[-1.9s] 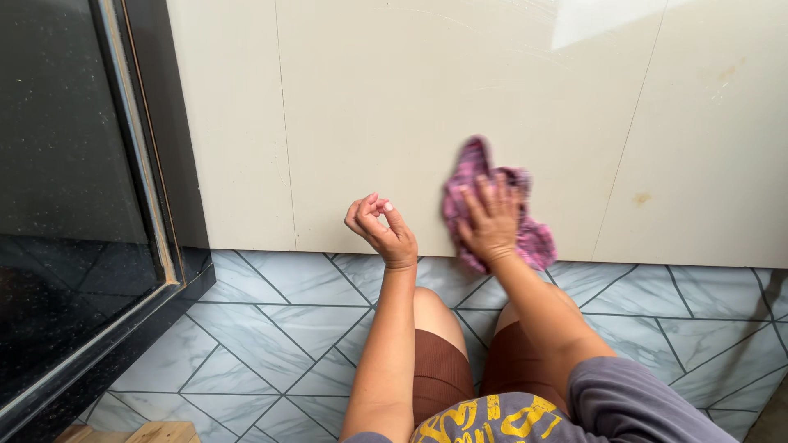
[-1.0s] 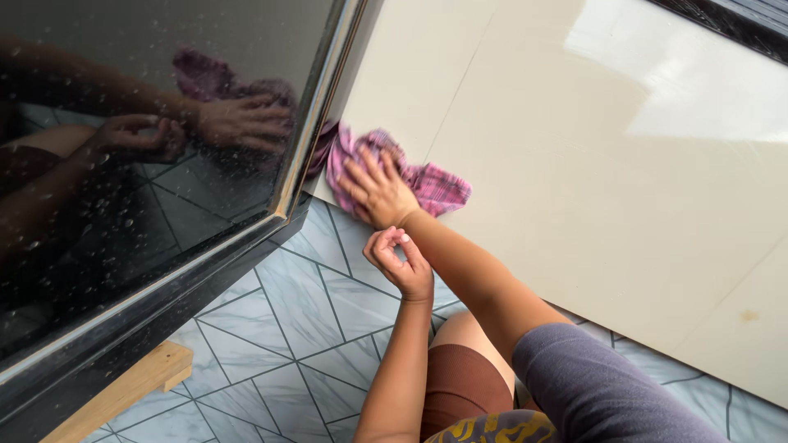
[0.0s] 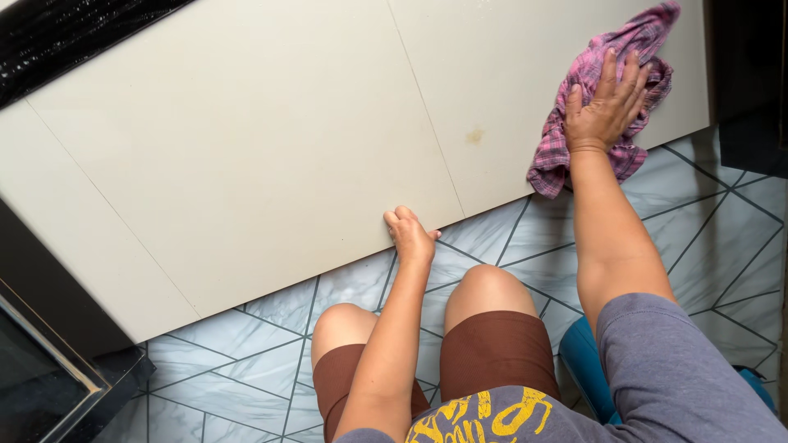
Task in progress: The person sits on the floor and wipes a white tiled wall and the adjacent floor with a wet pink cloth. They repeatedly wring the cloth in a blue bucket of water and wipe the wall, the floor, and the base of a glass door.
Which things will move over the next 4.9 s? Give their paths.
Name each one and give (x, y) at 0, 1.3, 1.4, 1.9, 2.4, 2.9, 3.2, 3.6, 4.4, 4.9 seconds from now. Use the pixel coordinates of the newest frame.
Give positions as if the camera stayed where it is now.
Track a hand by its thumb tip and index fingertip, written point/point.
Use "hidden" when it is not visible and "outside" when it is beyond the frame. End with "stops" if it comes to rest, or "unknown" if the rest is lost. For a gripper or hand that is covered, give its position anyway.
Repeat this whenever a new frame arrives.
pink plaid cloth: (603, 105) (512, 128) (486, 152) (462, 144) (546, 4) (535, 157) (528, 172) (647, 108) outside outside
left hand: (437, 232)/(411, 216) (435, 219)/(406, 207) (438, 219)/(408, 206) (424, 205)/(403, 197) (433, 204)/(410, 185) (447, 188)/(422, 180) (453, 173)/(436, 164) (492, 183)/(460, 157) stops
right hand: (562, 91)/(597, 52) (470, 128)/(490, 90) (457, 164)/(461, 129) (422, 155)/(431, 112) (495, 6)/outside (502, 143)/(542, 109) (495, 169)/(532, 135) (624, 82)/(688, 62) outside outside

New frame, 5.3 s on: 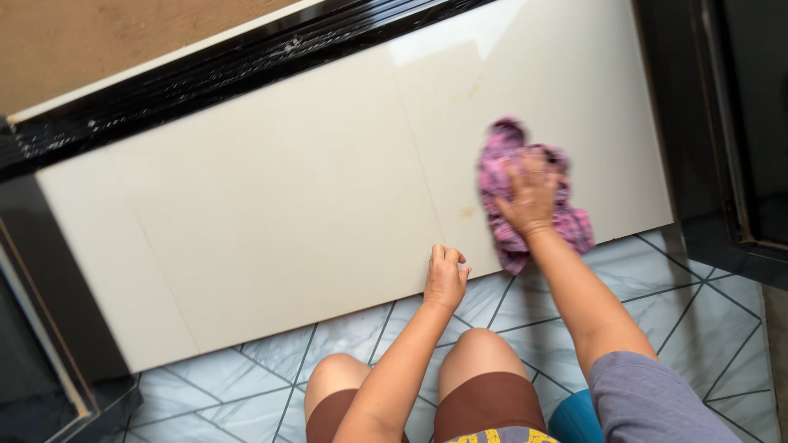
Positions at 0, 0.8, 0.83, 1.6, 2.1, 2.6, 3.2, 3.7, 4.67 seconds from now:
pink plaid cloth: (527, 194) (265, 302) (276, 302) (272, 219) (186, 336) (393, 270) (421, 286) (491, 252) (513, 297)
left hand: (465, 269)/(458, 259) (269, 341)/(254, 340) (267, 345)/(249, 345) (262, 353)/(224, 366) (210, 372)/(178, 387) (311, 309)/(291, 323) (351, 284)/(345, 304) (348, 281)/(343, 291) (399, 321)/(384, 325)
right hand: (494, 197)/(504, 161) (257, 325)/(231, 299) (266, 324)/(240, 298) (255, 226)/(251, 192) (189, 363)/(156, 347) (378, 282)/(377, 251) (397, 292)/(401, 258) (479, 253)/(494, 226) (487, 297)/(492, 275)

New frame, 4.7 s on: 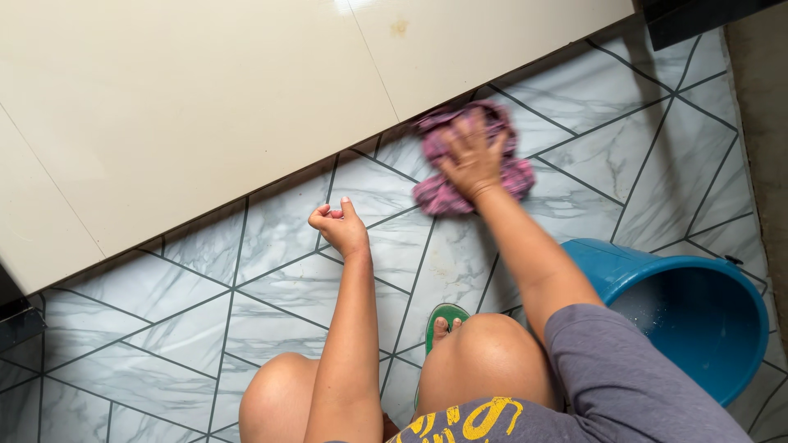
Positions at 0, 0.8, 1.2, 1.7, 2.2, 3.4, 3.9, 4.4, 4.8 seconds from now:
pink plaid cloth: (470, 158) (476, 208) (483, 263) (460, 273) (579, 280) (578, 154) (569, 108) (694, 83) (691, 86)
blue plastic bucket: (671, 320) (671, 320) (670, 342) (631, 286) (483, 221) (442, 235) stops
black-framed glass door: (696, 17) (696, 17) (696, 17) (696, 17) (696, 17) (696, 17) (696, 17) outside outside
left hand: (344, 201)/(328, 208) (567, 275)/(542, 236) (583, 330)/(562, 266) (525, 304)/(521, 257) (405, 277)/(398, 227) (672, 144)/(648, 100) (711, 85)/(691, 70) (666, 21)/outside outside
right hand: (442, 163)/(444, 135) (449, 219)/(462, 188) (480, 277)/(476, 247) (466, 299)/(474, 280) (572, 281)/(582, 250) (567, 197)/(554, 160) (567, 128)/(565, 97) (641, 124)/(660, 90) (650, 120)/(667, 84)

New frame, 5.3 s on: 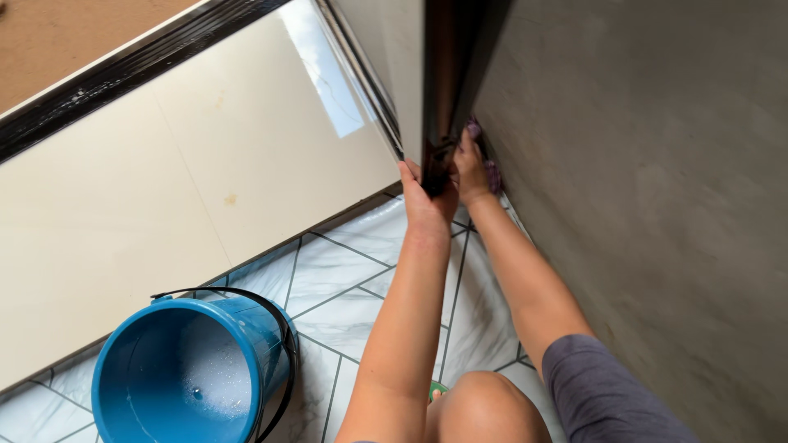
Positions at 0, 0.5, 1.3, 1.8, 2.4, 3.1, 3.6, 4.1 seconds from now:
pink plaid cloth: (485, 166) (490, 164) (483, 180) (473, 151) (413, 151) (413, 145) (387, 83) (372, 50)
black-framed glass door: (425, 80) (488, 66) (447, 100) (433, 88) (175, 92) (88, 171) (119, 184) (136, 195)
left hand: (398, 163)/(416, 151) (415, 193)/(442, 186) (463, 195)/(409, 180) (450, 152)/(392, 138) (343, 199)/(314, 183) (309, 208)/(307, 214) (316, 215)/(316, 217) (316, 216)/(305, 215)
right hand: (443, 166)/(441, 144) (430, 150)/(431, 129) (438, 157)/(448, 137) (430, 155)/(443, 135) (398, 179)/(390, 148) (384, 169)/(388, 127) (366, 110)/(369, 81) (367, 75)/(349, 50)

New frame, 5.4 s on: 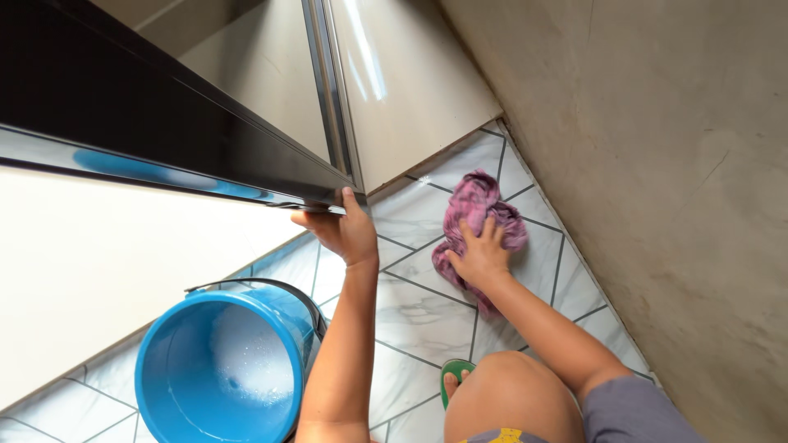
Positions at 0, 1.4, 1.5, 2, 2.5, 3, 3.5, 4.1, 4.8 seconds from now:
pink plaid cloth: (478, 231) (496, 187) (488, 196) (505, 180) (506, 188) (506, 190) (524, 225) (531, 261) (568, 316)
black-framed glass door: (197, 105) (273, 69) (313, 57) (441, 68) (449, 67) (477, 66) (463, 120) stops
left hand: (346, 189)/(316, 197) (437, 174)/(402, 181) (442, 171)/(406, 179) (452, 164)/(418, 161) (459, 166)/(452, 146) (484, 146)/(450, 146) (485, 243)/(460, 218) (488, 289)/(479, 255) (483, 285)/(471, 252)
right hand: (449, 252)/(463, 212) (458, 182)/(481, 145) (457, 181)/(475, 148) (472, 163)/(491, 142) (454, 175)/(465, 146) (448, 189)/(458, 154) (490, 216)/(520, 183) (493, 265)/(527, 235) (528, 312)/(567, 284)

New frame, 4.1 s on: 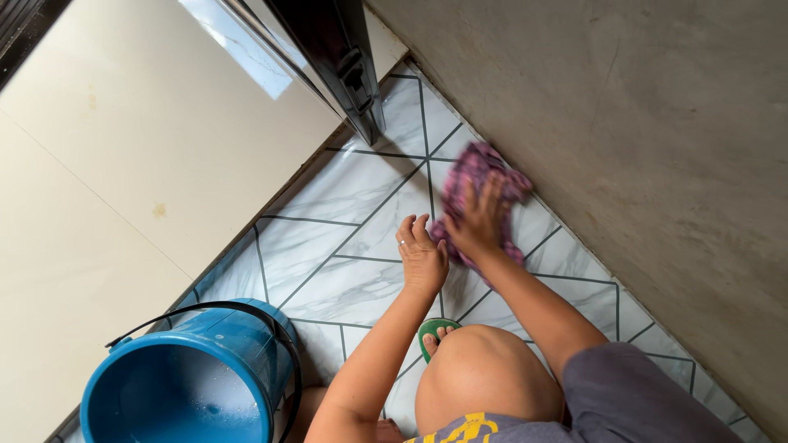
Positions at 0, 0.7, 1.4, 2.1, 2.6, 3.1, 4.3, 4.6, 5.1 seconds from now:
pink plaid cloth: (480, 203) (527, 248) (419, 153) (375, 177) (327, 215) (407, 166) (360, 272) (357, 282) (363, 286)
left hand: (441, 244)/(422, 213) (436, 241)/(414, 212) (390, 259)/(357, 243) (361, 267)/(326, 259) (363, 262)/(328, 254) (363, 264)/(329, 257) (369, 310)/(344, 289) (371, 351)/(349, 325) (357, 331)/(333, 303)
right hand: (444, 217)/(469, 177) (489, 254)/(519, 217) (383, 155)/(388, 110) (363, 187)/(354, 148) (324, 237)/(303, 201) (372, 168)/(378, 128) (358, 300)/(335, 276) (368, 337)/(334, 309) (359, 330)/(333, 302)

